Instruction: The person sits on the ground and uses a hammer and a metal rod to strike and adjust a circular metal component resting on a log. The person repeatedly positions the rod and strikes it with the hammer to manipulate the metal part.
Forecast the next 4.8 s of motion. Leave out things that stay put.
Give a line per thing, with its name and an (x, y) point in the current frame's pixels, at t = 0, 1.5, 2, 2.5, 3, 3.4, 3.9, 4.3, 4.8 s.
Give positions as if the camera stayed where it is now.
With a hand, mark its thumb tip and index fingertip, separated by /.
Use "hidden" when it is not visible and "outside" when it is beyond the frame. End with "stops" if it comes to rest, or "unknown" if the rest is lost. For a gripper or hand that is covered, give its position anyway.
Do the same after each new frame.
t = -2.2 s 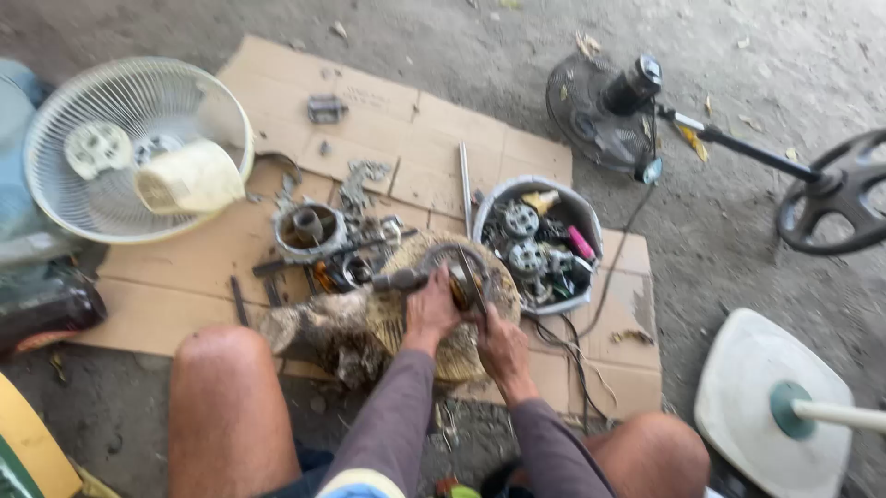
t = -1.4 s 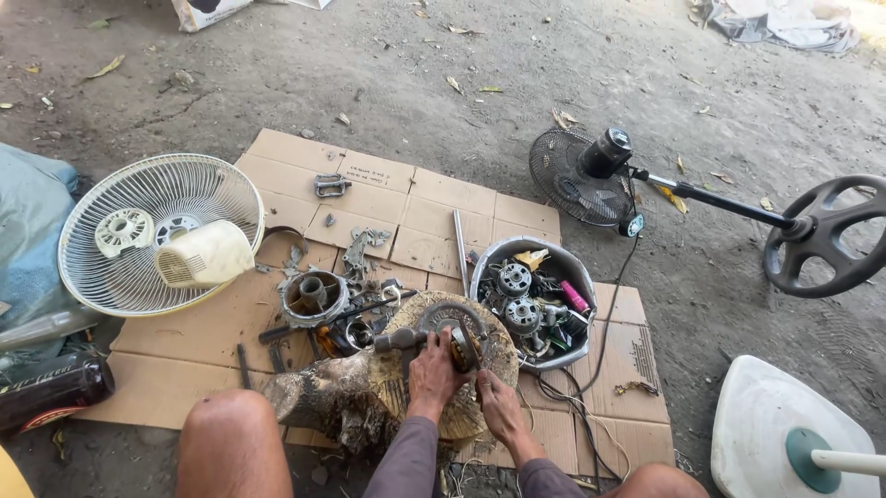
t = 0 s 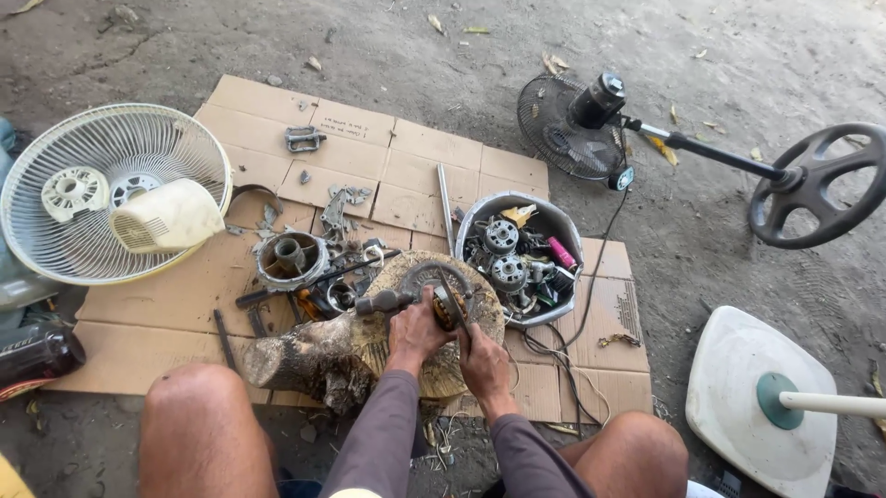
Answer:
ball-peen hammer with black handle: (385, 303) (385, 303) (385, 303) (385, 303) (385, 303) (385, 303) (385, 303) (404, 351) (390, 331)
round fan motor with copper coils and shaft: (444, 308) (441, 317) (445, 313) (448, 309) (446, 310) (446, 308) (462, 309) (476, 321) (476, 321)

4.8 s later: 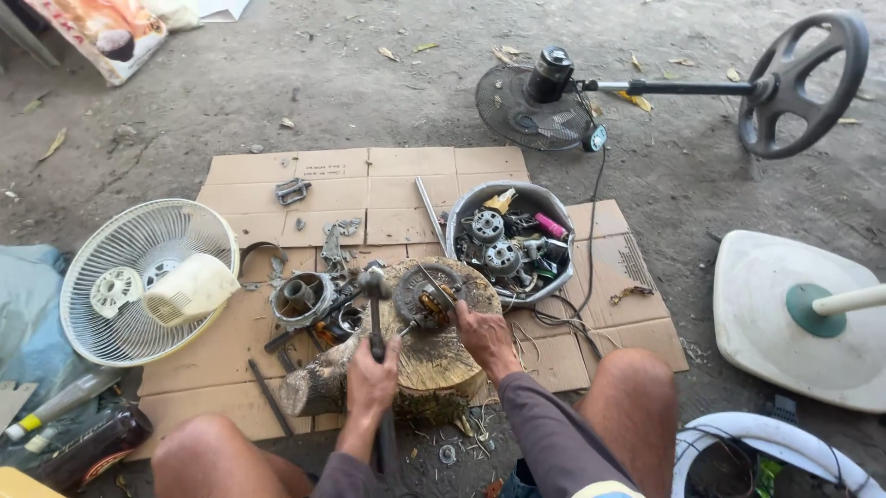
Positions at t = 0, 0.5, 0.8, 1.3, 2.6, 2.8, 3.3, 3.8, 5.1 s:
ball-peen hammer with black handle: (377, 339) (402, 327) (410, 310) (414, 286) (403, 315) (405, 305) (381, 292) (391, 300) (397, 309)
left hand: (393, 341)/(392, 347) (414, 332)/(408, 322) (420, 324)/(419, 314) (424, 297)/(427, 295) (426, 325)/(422, 330) (422, 316)/(422, 315) (423, 302)/(420, 300) (422, 318)/(418, 321) (423, 331)/(420, 333)

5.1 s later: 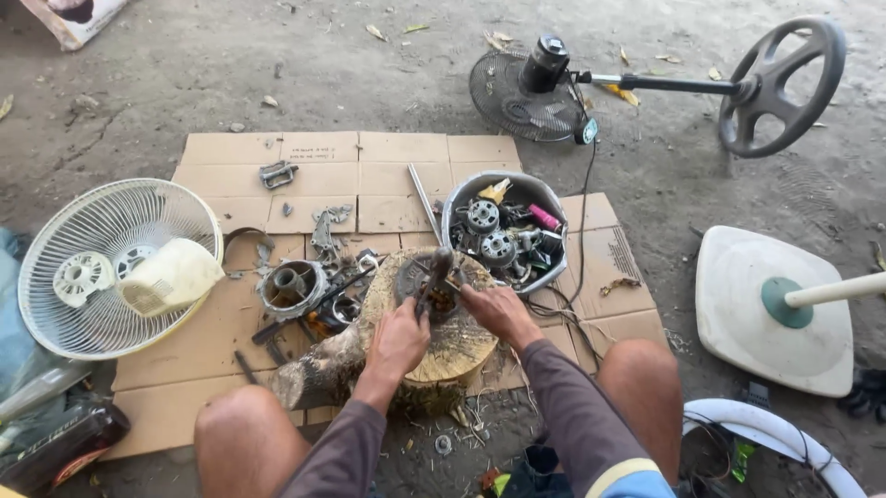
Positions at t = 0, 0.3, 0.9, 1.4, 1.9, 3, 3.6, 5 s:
ball-peen hammer with black handle: (424, 300) (428, 275) (427, 302) (445, 291) (464, 282) (441, 283) (437, 276) (416, 286)
flat metal blade tool: (451, 285) (450, 285) (453, 289) (471, 306) hidden (702, 342) (460, 275) (446, 284)
left hand: (425, 322)/(421, 324) (439, 285)/(439, 287) (432, 315)/(425, 318) (440, 309)/(443, 281) (459, 296)/(467, 269) (429, 296)/(437, 267) (430, 298)/(434, 269) (426, 293)/(423, 298)
right hand: (463, 304)/(470, 303) (462, 302)/(471, 302) (462, 301)/(471, 302) (481, 318)/(489, 316) (674, 287)/(656, 292) (718, 284)/(694, 297) (463, 284)/(465, 271) (463, 295)/(469, 297)

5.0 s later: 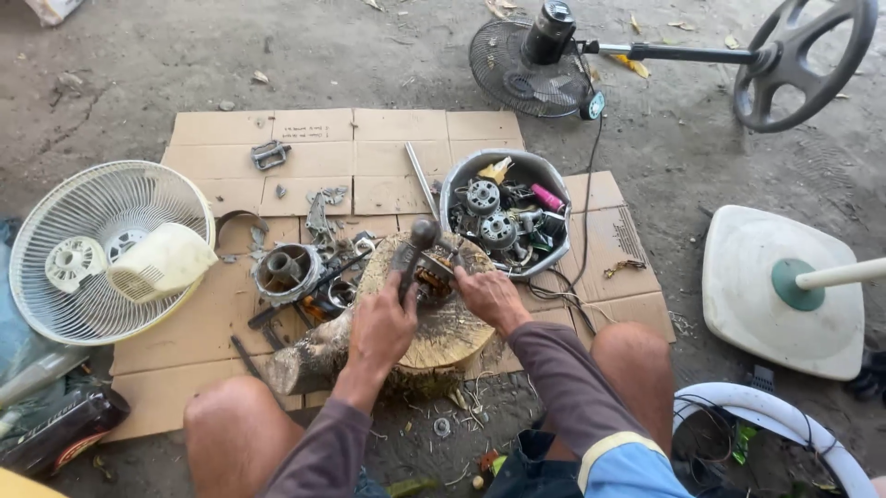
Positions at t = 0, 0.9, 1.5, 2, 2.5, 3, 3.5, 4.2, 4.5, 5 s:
ball-peen hammer with black handle: (408, 274) (397, 263) (422, 260) (414, 274) (422, 260) (409, 266) (371, 300) (368, 327) stops
left hand: (418, 282)/(415, 286) (407, 280)/(406, 285) (426, 272)/(426, 274) (421, 293)/(415, 294) (427, 275)/(428, 267) (415, 284)/(411, 282) (376, 291)/(378, 295) (409, 305)/(409, 309) (418, 304)/(420, 312) (409, 316)/(409, 320)

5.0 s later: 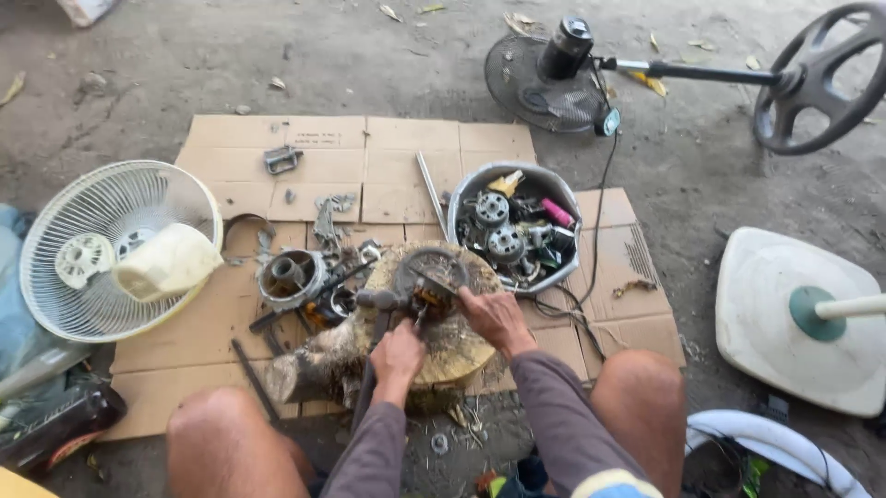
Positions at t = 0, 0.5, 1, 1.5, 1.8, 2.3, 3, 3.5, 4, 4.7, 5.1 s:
flat metal blade tool: (439, 284) (438, 291) (443, 265) (443, 266) (447, 264) (448, 263) (451, 271) (463, 275) (465, 277) (453, 270) (460, 271)
round fan motor with copper coils and shaft: (431, 300) (438, 287) (438, 284) (436, 283) (433, 280) (429, 279) (421, 282) (422, 274) (426, 271) (444, 277) (457, 281)
black T-handle socket wrench: (316, 293) (316, 293) (316, 293) (316, 293) (316, 293) (316, 293) (316, 293) (316, 293) (328, 268) (335, 286) (350, 281)
left hand: (416, 325)/(416, 329) (407, 325)/(412, 329) (413, 316)/(416, 316) (408, 319)/(410, 323) (413, 315)/(409, 319) (418, 315)/(413, 320) (330, 304)/(335, 309) (301, 326)/(301, 326) (319, 283)/(329, 289) (377, 316)/(363, 307) (370, 299)/(345, 273)
right hand: (465, 296)/(470, 295) (470, 301)/(464, 299) (464, 289)/(471, 290) (458, 289)/(469, 288) (459, 289)/(472, 291) (462, 292)/(474, 293) (441, 302)/(455, 268) (453, 306)/(459, 271) (446, 298)/(460, 267) (442, 296)/(449, 263) (451, 296)/(460, 259)

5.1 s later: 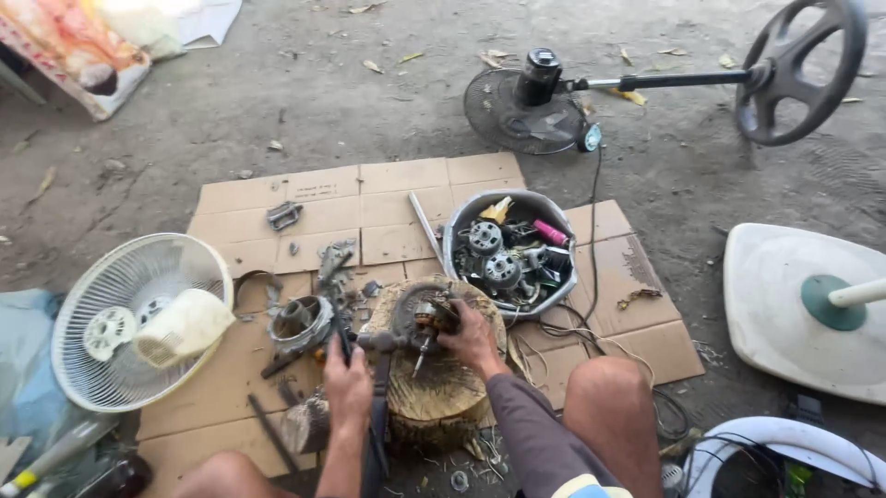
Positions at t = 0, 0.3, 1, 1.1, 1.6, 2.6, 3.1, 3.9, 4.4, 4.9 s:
black T-handle socket wrench: (342, 332) (396, 321) (378, 318) (427, 329) (366, 331) (370, 334) (350, 341) (385, 339) (364, 307) (378, 303)
left hand: (360, 347)/(335, 324) (395, 355)/(398, 338) (391, 351)/(399, 340) (406, 354)/(415, 343) (378, 358)/(389, 346) (376, 362)/(386, 354) (362, 376)/(369, 374) (388, 381)/(395, 385) (358, 341)/(364, 343) (372, 345)/(373, 337)

